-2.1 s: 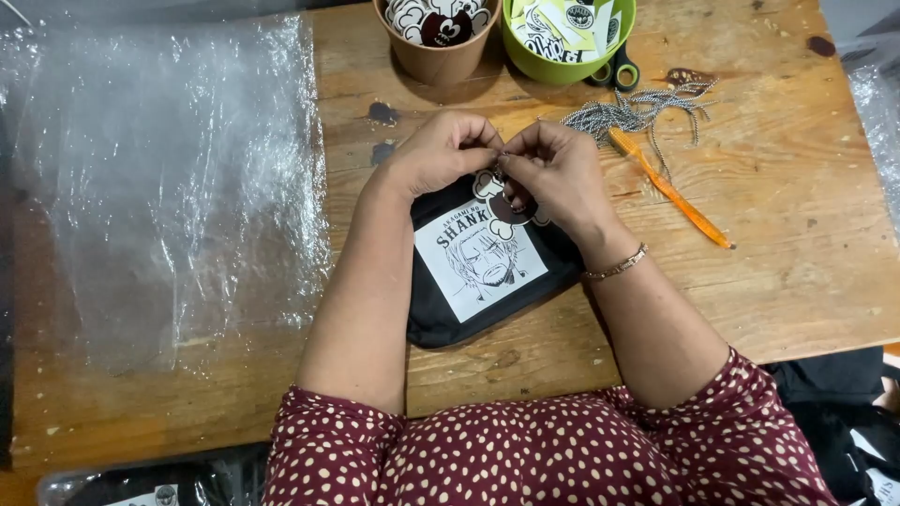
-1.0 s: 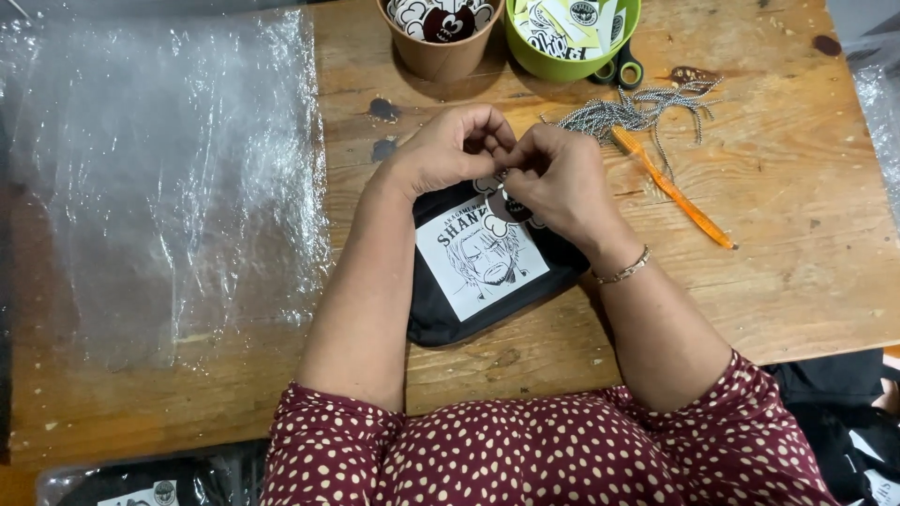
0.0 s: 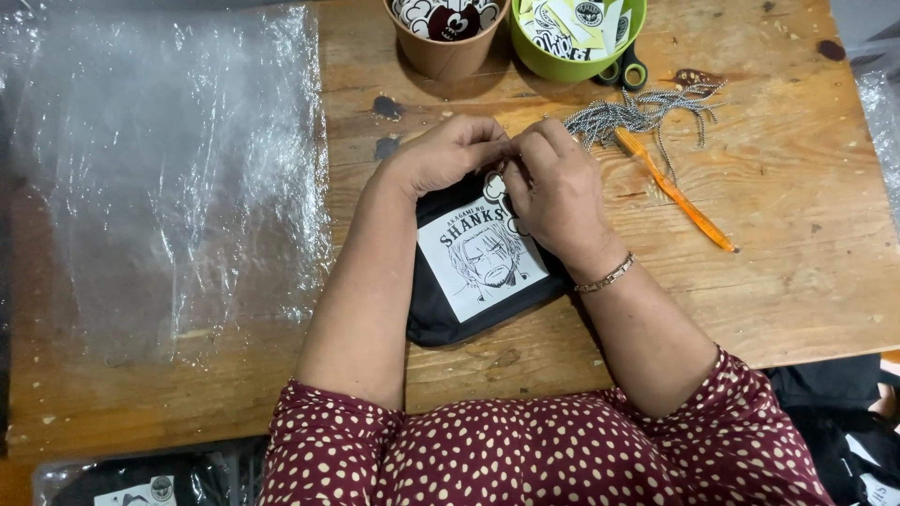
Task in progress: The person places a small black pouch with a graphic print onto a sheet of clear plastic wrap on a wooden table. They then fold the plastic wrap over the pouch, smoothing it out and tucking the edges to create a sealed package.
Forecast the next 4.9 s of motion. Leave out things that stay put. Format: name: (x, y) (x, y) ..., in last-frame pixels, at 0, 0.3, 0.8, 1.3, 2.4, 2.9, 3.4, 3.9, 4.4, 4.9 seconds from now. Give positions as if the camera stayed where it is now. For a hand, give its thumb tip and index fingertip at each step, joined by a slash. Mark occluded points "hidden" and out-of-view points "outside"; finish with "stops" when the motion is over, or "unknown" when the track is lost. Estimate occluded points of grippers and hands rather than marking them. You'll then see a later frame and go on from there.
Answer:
black pouch with Shanks print: (491, 257) (495, 258) (498, 257) (503, 262) (487, 270) (489, 273) (508, 257) (505, 242) (512, 240) (513, 245)
skull and crossbones tag: (509, 201) (516, 195) (526, 190) (528, 209) hidden (557, 214) stops
left hand: (514, 151)/(512, 159) (510, 148)/(507, 160) (516, 163)/(519, 151) (501, 194)/(509, 178) (498, 276)/(473, 206) (485, 259)/(476, 202) (502, 240)/(504, 186) (489, 215)/(467, 166) (489, 226)/(464, 177) (526, 192)/(517, 156)
right hand: (513, 160)/(513, 156) (523, 189)/(529, 184) (544, 177)/(541, 164) (546, 197)/(561, 168) (488, 266)/(513, 201) (480, 328)/(505, 254) (486, 315)/(505, 246) (490, 294)/(504, 236) (510, 252)/(513, 235) (580, 74)/(572, 53)

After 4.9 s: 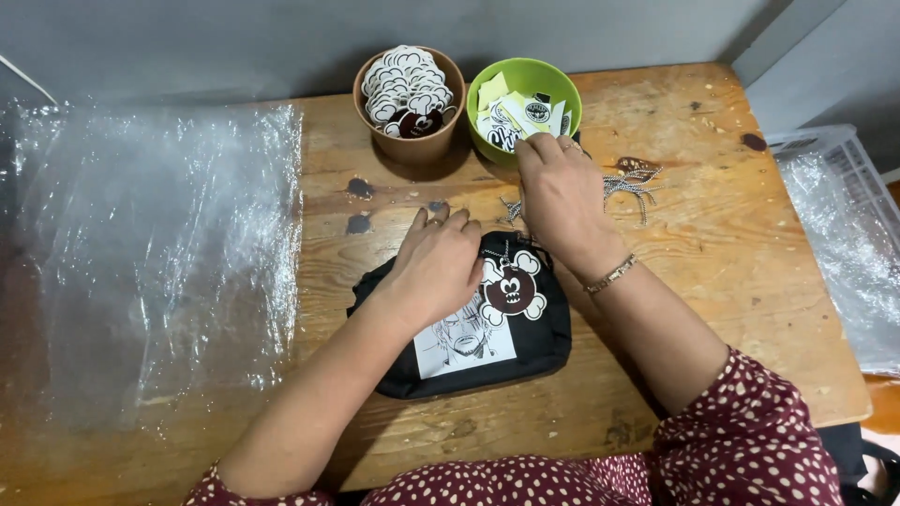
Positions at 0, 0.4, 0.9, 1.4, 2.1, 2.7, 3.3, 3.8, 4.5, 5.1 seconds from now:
left hand: (481, 267)/(474, 233) (438, 175)/(428, 146) (443, 174)/(422, 166) (474, 159)/(451, 151) (478, 160)/(457, 153) (474, 159)/(453, 154) (477, 162)/(460, 155) (479, 163)/(461, 157) (479, 163)/(463, 159) (484, 162)/(469, 156)
right hand: (524, 166)/(517, 148) (520, 157)/(521, 164) (523, 163)/(518, 153) (513, 129)/(511, 135) (527, 103)/(528, 89) (521, 99)/(524, 102) (514, 122)/(522, 101) (498, 159)/(527, 149) (536, 101)/(540, 117) (541, 98)/(540, 113)

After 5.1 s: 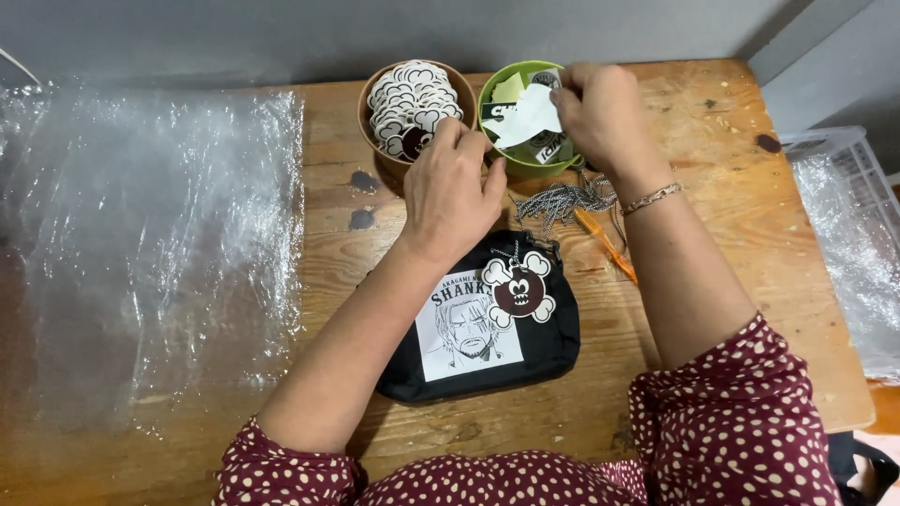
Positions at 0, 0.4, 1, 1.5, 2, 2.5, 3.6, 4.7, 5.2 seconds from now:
Chpind lettering sticker: (525, 117) (529, 115) (535, 93) (497, 182) (454, 310) (424, 344) (414, 359) (409, 363) (409, 365)
left hand: (498, 160)/(483, 153) (498, 161)/(481, 157) (497, 152)/(492, 162) (510, 160)/(514, 171) (470, 308)/(479, 285) (429, 314)/(429, 299) (417, 334)/(421, 323) (396, 335)/(410, 330) (398, 333)/(410, 330)
right hand: (558, 93)/(556, 109) (555, 95)/(571, 47) (576, 70)/(574, 70) (522, 233)/(520, 227) (486, 253)/(481, 239) (482, 315)/(468, 279) (471, 324)/(463, 324) (459, 343)/(453, 331) (461, 329)/(452, 323)

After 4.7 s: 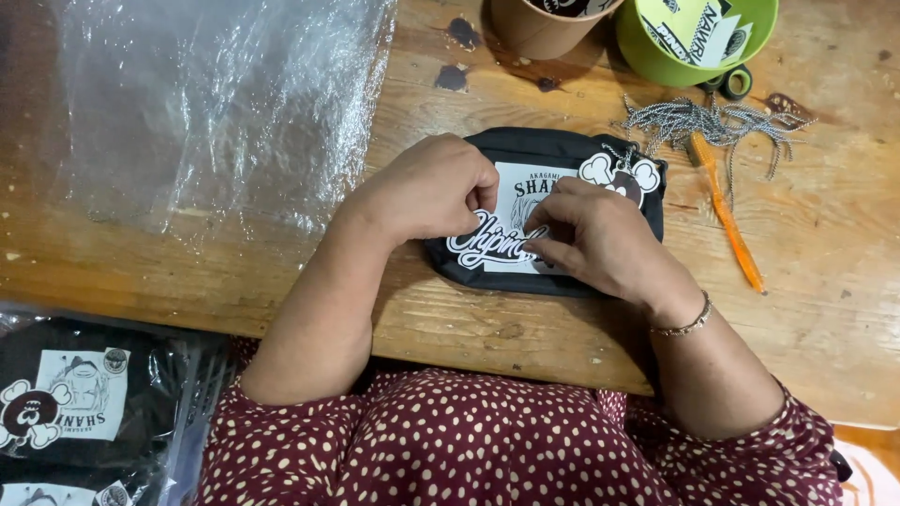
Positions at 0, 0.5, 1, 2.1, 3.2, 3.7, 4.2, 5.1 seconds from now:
black pouch with Shanks print: (543, 214) (543, 214) (543, 214) (556, 233) (558, 242) (587, 216) stops
Chpind lettering sticker: (494, 243) (493, 244) (491, 242) (544, 196) stops
left hand: (467, 217)/(483, 215) (470, 215)/(482, 216) (469, 222)/(481, 207) (498, 156)/(476, 130) (438, 84)/(422, 57) (279, 70)/(224, 58) (326, 75)/(268, 77) (287, 7)/(286, 13)
right hand: (535, 242)/(531, 228) (541, 228)/(532, 219) (542, 225)/(536, 212) (582, 177)/(598, 144) (602, 187)/(635, 200) (642, 174)/(669, 185) (641, 173)/(665, 182) (635, 168)/(661, 182)

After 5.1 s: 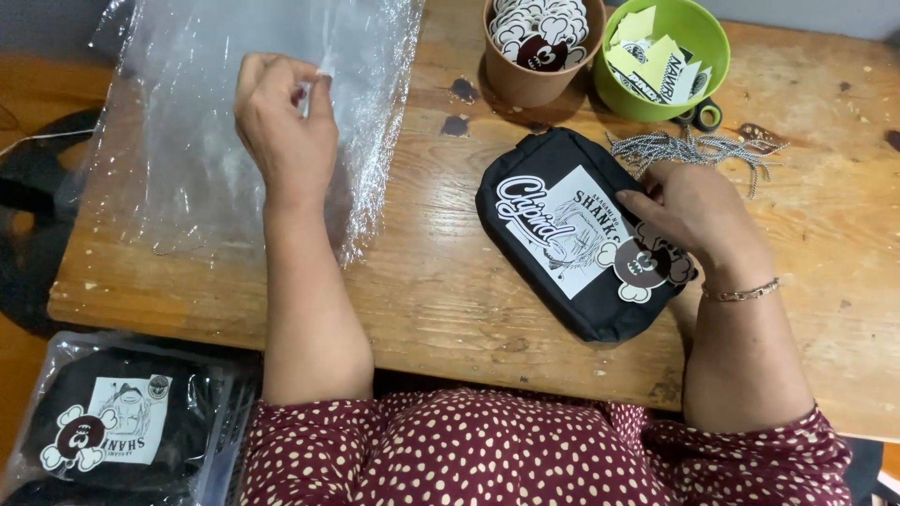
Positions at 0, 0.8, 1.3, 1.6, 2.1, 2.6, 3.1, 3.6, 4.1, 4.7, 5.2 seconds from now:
clear plastic wrap sheet: (260, 119) (368, 165) (439, 158) (493, 147) (509, 146) (507, 150) (497, 117) (624, 135) (581, 135) (576, 140) (550, 138)
left hand: (319, 79)/(318, 82) (468, 121)/(460, 141) (484, 122)/(474, 126) (568, 239)/(541, 178) (574, 293)/(565, 212) (572, 249)/(575, 220) (564, 173)/(533, 176) (591, 293)/(572, 162) (546, 219)/(549, 232) (607, 289)/(563, 231) (545, 201)/(525, 202)
right hand: (618, 192)/(644, 204) (487, 275)/(512, 191) (556, 236)/(542, 198) (569, 220)/(548, 168) (597, 186)/(569, 146) (618, 200)/(574, 163) (506, 290)/(505, 246) (651, 166)/(633, 218) (611, 180)/(627, 127) (611, 181)/(616, 183) (594, 204)/(588, 201)

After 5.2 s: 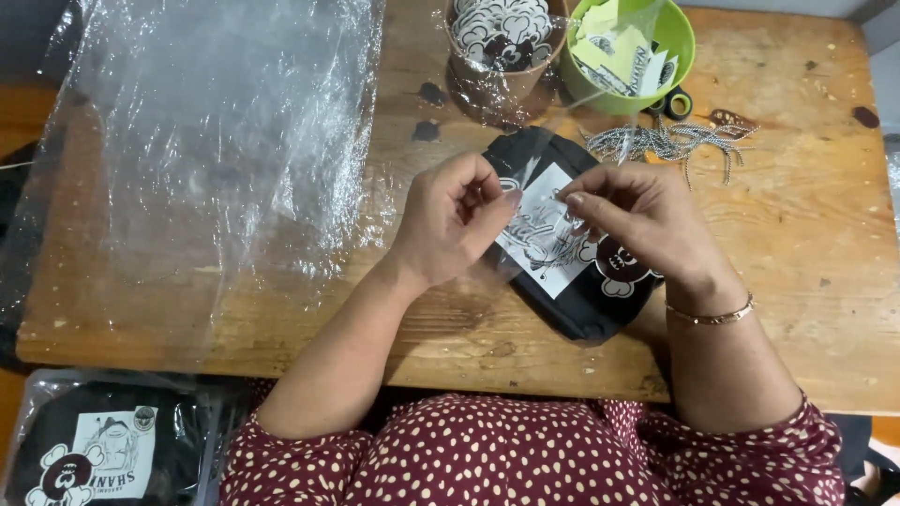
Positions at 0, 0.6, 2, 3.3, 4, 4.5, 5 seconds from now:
black pouch with Shanks print: (558, 232) (558, 232) (555, 233) (575, 262) (734, 446) (657, 379) (633, 350)
clear plastic wrap sheet: (520, 141) (488, 155) (478, 143) (463, 161) (471, 217) (445, 213) (437, 207)
left hand: (520, 204)/(500, 206) (499, 188)/(491, 187) (435, 164)/(446, 176) (434, 161)/(448, 167) (519, 195)/(584, 158) (536, 243)/(561, 214) (542, 232)/(564, 218)
right hand: (570, 204)/(564, 201) (533, 256)/(535, 254) (557, 216)/(593, 168) (593, 234)/(602, 206) (773, 382)/(735, 323) (674, 315)/(648, 283) (657, 292)/(634, 261)

